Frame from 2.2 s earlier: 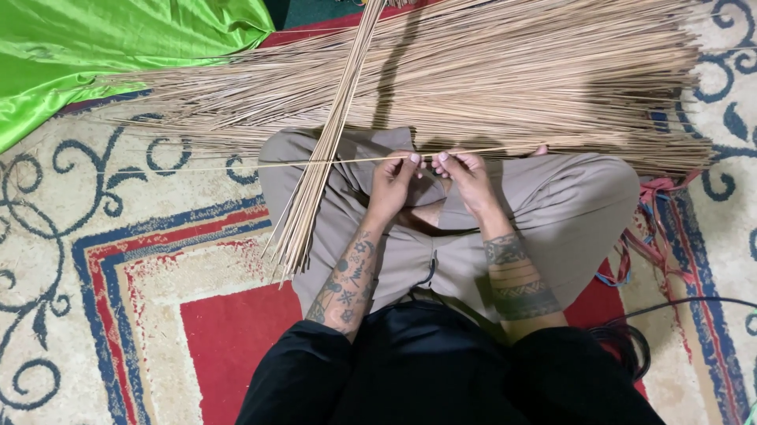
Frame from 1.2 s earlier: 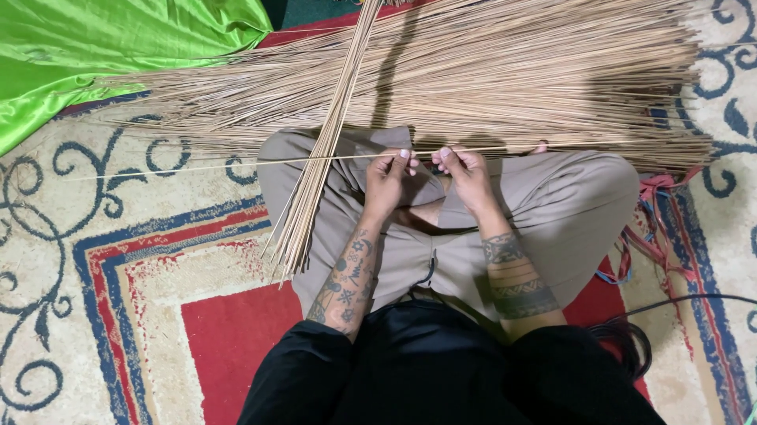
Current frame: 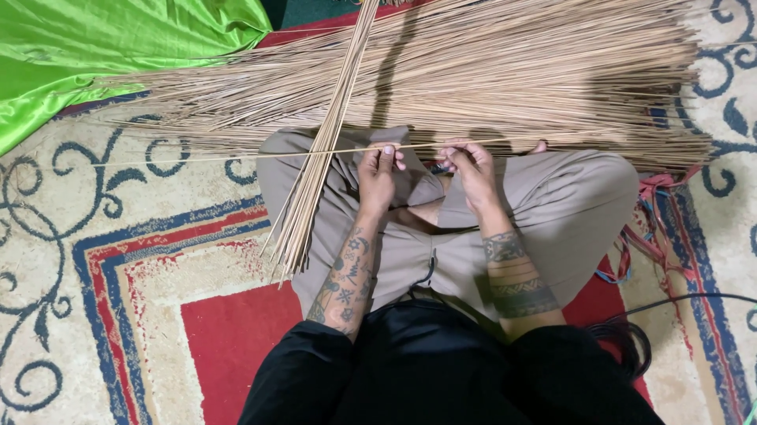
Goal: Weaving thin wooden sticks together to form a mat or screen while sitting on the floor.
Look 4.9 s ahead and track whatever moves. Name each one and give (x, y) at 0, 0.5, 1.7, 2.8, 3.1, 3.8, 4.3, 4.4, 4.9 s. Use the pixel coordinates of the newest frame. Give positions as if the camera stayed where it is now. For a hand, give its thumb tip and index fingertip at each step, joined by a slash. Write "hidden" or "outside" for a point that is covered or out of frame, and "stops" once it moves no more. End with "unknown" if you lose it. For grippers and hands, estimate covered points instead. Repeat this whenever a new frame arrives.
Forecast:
thin wooden stick: (337, 151) (349, 157) (332, 157) (324, 155) (319, 153) (289, 164) (289, 163) (289, 162) (283, 176)
left hand: (388, 146)/(398, 145) (406, 151)/(420, 160) (391, 145)/(402, 151) (388, 145)/(397, 154) (381, 144)/(391, 153) (403, 151)/(413, 160) (410, 154)/(419, 162) (407, 153)/(416, 162) (392, 152)/(397, 156)
right hand: (449, 152)/(446, 143) (442, 152)/(437, 155) (476, 136)/(461, 142) (470, 136)/(452, 150) (459, 144)/(445, 153) (439, 152)/(433, 159) (433, 156)/(430, 166) (433, 158)/(429, 169) (470, 138)/(458, 139)

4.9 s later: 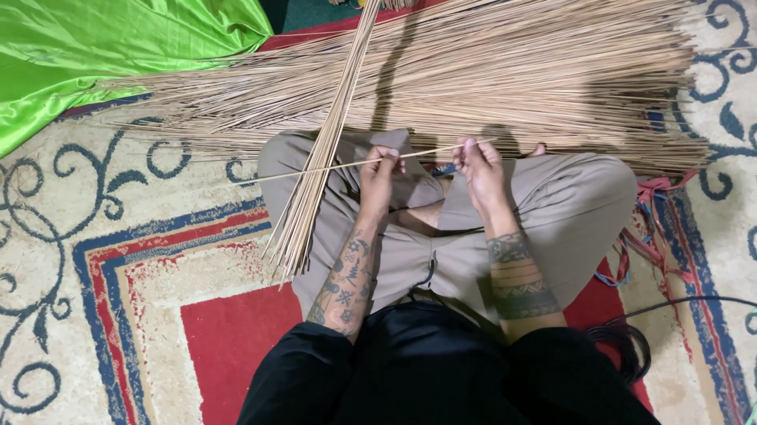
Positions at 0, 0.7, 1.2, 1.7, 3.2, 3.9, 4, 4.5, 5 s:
thin wooden stick: (284, 176) (277, 181) (504, 48) (479, 49) hidden hidden hidden hidden hidden
thin wooden stick: hidden hidden hidden hidden hidden hidden (477, 154) (539, 159) (573, 180)
left hand: (393, 152)/(398, 157) (399, 151)/(409, 164) (455, 129)/(445, 136) (439, 161)/(443, 152) (414, 166)/(410, 154) (431, 139)/(436, 139) (447, 154)/(453, 150) (413, 140)/(411, 132) (401, 127)/(400, 128)
right hand: (471, 139)/(459, 139) (455, 163)/(468, 126) (435, 164)/(437, 159) (474, 122)/(461, 111) (453, 142)/(445, 141) (452, 155)/(445, 171) (467, 143)/(452, 157) (506, 139)/(496, 134) (528, 145)/(506, 154)

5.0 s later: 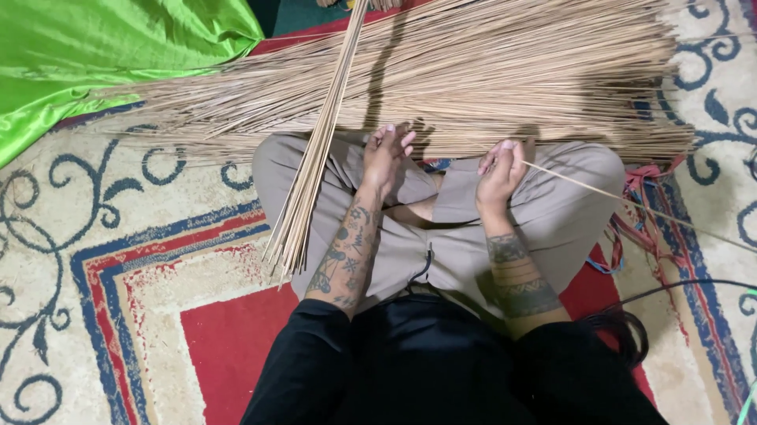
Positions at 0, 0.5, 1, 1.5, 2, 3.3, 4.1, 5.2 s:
thin wooden stick: (556, 175) (558, 191) (500, 123) (487, 130) (460, 135) (450, 135) (444, 132) (435, 133)
left hand: (389, 126)/(389, 127) (410, 139)/(417, 140) (396, 95)/(409, 92) (283, 128)/(299, 121) (378, 128)/(384, 122) (282, 124)/(292, 101) (377, 118)/(396, 125) (374, 127)/(388, 130)
right hand: (512, 141)/(491, 151) (489, 160)/(481, 162) (461, 104)/(445, 107) (547, 121)/(528, 121) (508, 125)/(495, 128) (505, 126)/(493, 130) (509, 125)/(490, 122) (487, 124)/(467, 124)

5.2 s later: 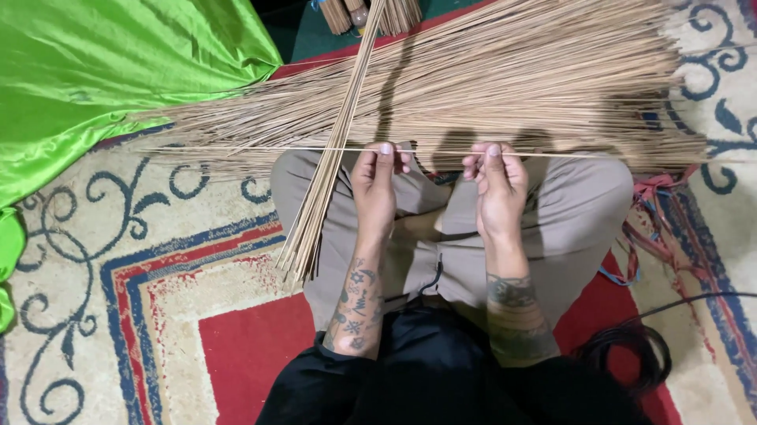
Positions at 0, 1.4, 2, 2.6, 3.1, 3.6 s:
thin wooden stick: (444, 152) (418, 162) (411, 151) (402, 146) (383, 153) (389, 156)
left hand: (385, 146)/(398, 149) (441, 163)/(454, 158) (407, 162)/(406, 144) (352, 139)/(361, 145) (383, 148)/(388, 151) (422, 153)/(431, 152)
right hand: (494, 145)/(475, 144) (476, 156)/(462, 155) (519, 146)/(500, 145) (589, 144)/(580, 140) (498, 150)/(490, 149) (506, 152)/(500, 158)

